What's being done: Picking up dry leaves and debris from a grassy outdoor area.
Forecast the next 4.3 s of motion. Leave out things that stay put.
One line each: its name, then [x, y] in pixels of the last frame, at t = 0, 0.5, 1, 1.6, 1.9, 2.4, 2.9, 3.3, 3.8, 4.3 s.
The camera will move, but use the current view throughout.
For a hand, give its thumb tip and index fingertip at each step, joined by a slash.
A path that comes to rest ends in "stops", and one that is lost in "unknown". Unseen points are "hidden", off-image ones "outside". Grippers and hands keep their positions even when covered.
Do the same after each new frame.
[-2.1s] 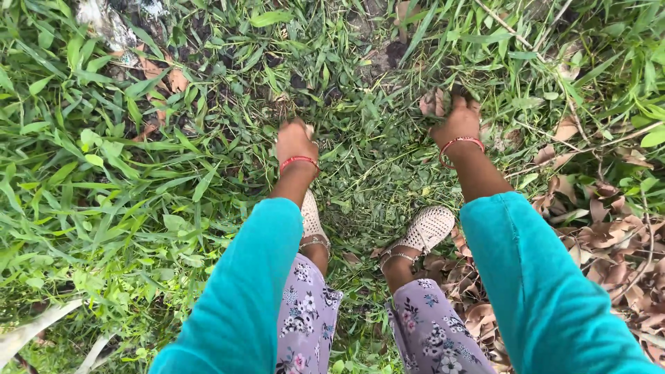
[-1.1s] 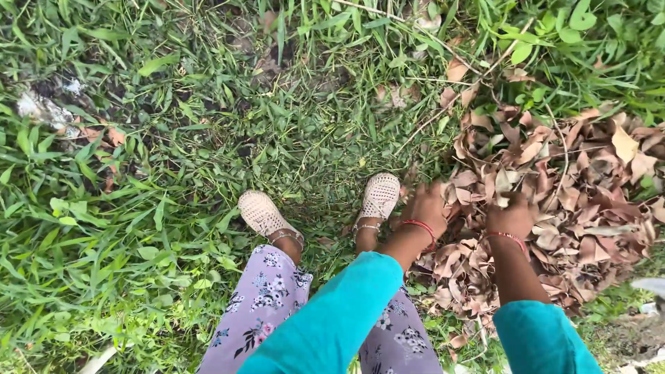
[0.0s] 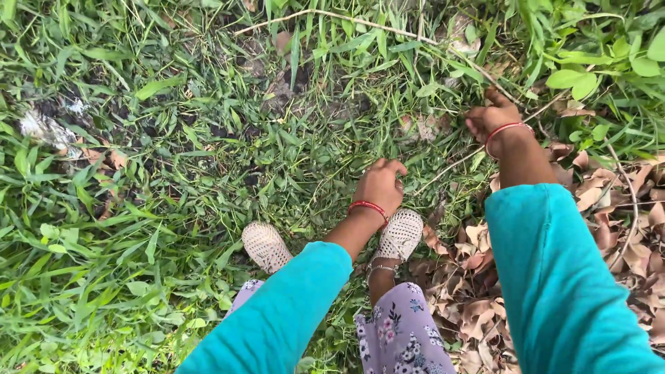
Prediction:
bunch of tan dry leaves: [480, 112] [489, 139] [508, 153] [501, 175] [575, 264] hidden hidden hidden hidden hidden
orange-tan dry leaves: [116, 159] [116, 159] [116, 159] [116, 159] [116, 159] [116, 159] [116, 159] [116, 159] [116, 159] [96, 142]
left hand: [396, 182]/[403, 171] [410, 206]/[416, 188] [442, 222]/[443, 197] [411, 230]/[423, 217] [458, 308]/[465, 286] [335, 247]/[344, 227] [88, 258]/[99, 248] [35, 232]/[42, 223] [115, 185]/[107, 180] [105, 185]/[101, 181]
right hand: [468, 114]/[485, 88] [487, 168]/[503, 153] [510, 187]/[514, 167] [513, 206]/[533, 172] [584, 293]/[621, 285] [566, 242]/[600, 225] [224, 206]/[233, 192] [30, 163]/[31, 153] [74, 150]/[68, 152] [91, 153]/[92, 151]

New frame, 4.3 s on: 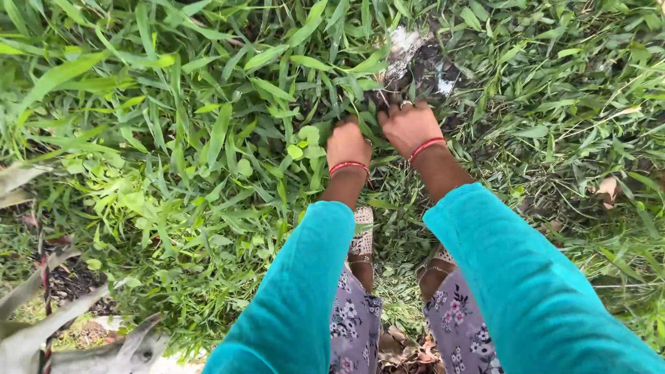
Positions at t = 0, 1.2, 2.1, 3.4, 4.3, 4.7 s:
orange-tan dry leaves: [391, 104] outside outside hidden hidden hidden
reddish-brown dry leaf: hidden [639, 302] outside hidden hidden hidden
left hand: [357, 140]/[354, 129] [658, 312]/[622, 290] outside unknown
right hand: [394, 125]/[392, 120] outside unknown

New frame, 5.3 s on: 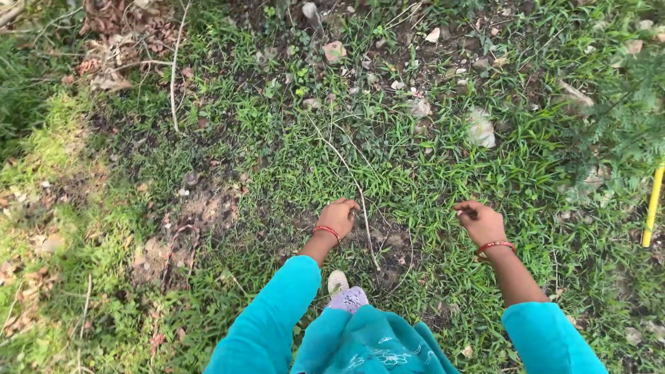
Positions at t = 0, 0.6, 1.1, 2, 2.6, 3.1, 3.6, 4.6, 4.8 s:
handful of brown dry leaves and debris: hidden hidden hidden hidden [496, 67] [500, 66] [499, 62] [493, 54] [480, 54]
left hand: [351, 214]/[357, 208] [393, 161]/[400, 160] [450, 92]/[459, 90] [477, 33]/[486, 24] [470, 43]/[480, 29] [470, 49]/[474, 44] [473, 53]/[479, 50] [472, 56]/[475, 51] [478, 53]/[480, 44]
right hand: [459, 214]/[457, 207] [510, 205]/[509, 198] [545, 129]/[544, 126] [507, 70]/[509, 68] [493, 70]/[502, 64] [499, 69]/[502, 68] [496, 66]/[502, 62] [492, 63]/[501, 53] [482, 66]/[487, 54]

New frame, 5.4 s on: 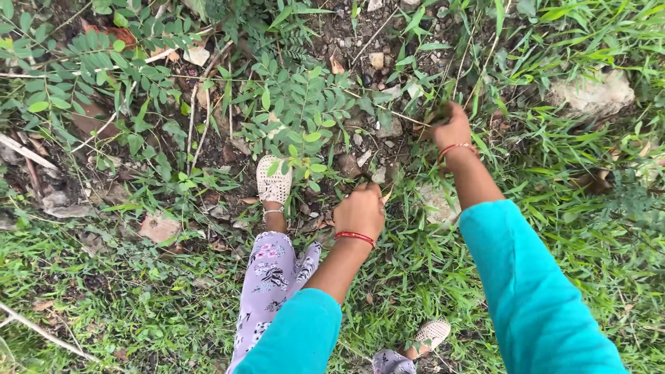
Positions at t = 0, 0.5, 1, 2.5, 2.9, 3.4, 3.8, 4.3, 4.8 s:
handful of brown dry leaves and debris: [386, 197] [383, 198] [394, 207] [403, 214] [407, 216] [388, 215] [382, 210] stops
left hand: [380, 202]/[374, 198] [377, 203]/[372, 198] [384, 211]/[382, 207] [395, 211]/[394, 209] [410, 217]/[398, 213] [384, 210]/[379, 209] [380, 207]/[373, 205] [379, 207]/[373, 205] [378, 206]/[368, 207]
right hand: [433, 130]/[440, 100] [424, 135]/[432, 108] [430, 151]/[431, 126] [419, 218]/[419, 211] [405, 213]/[410, 209] [433, 155]/[431, 152] [428, 129]/[424, 127] [418, 122]/[420, 120] [423, 123]/[425, 113]

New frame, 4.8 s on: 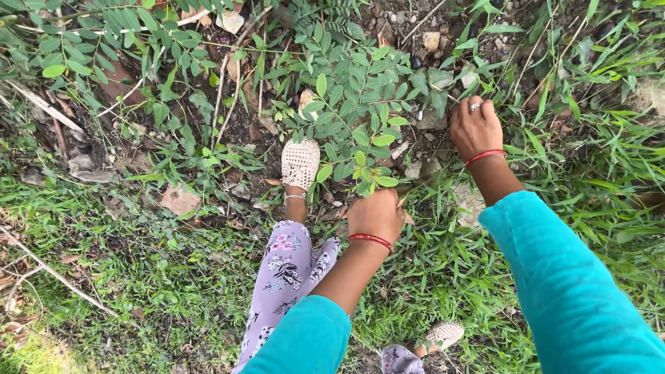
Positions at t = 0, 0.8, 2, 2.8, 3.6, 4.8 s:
handful of brown dry leaves and debris: [404, 214] [408, 217] [524, 373] outside outside outside
left hand: [404, 210]/[393, 209] [403, 216]/[395, 213] [518, 369]/[509, 355] outside outside outside
right hand: [465, 119]/[469, 109] [486, 143]/[484, 141] outside outside outside outside

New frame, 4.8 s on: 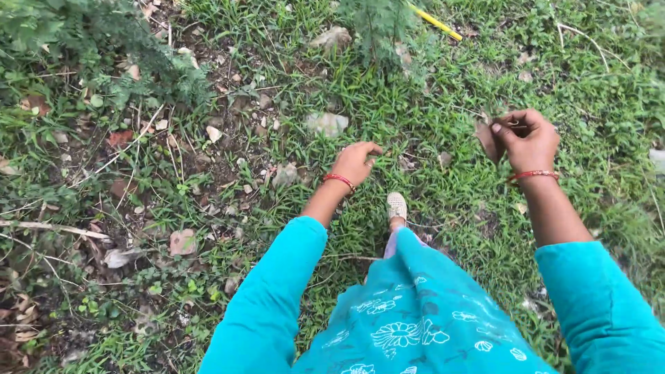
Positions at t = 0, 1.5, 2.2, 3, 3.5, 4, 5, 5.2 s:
handful of brown dry leaves and debris: [492, 137] outside outside outside outside outside hidden hidden
left hand: [374, 161]/[379, 151] outside outside outside outside outside outside outside
right hand: [496, 126]/[503, 122] outside outside outside outside outside outside outside

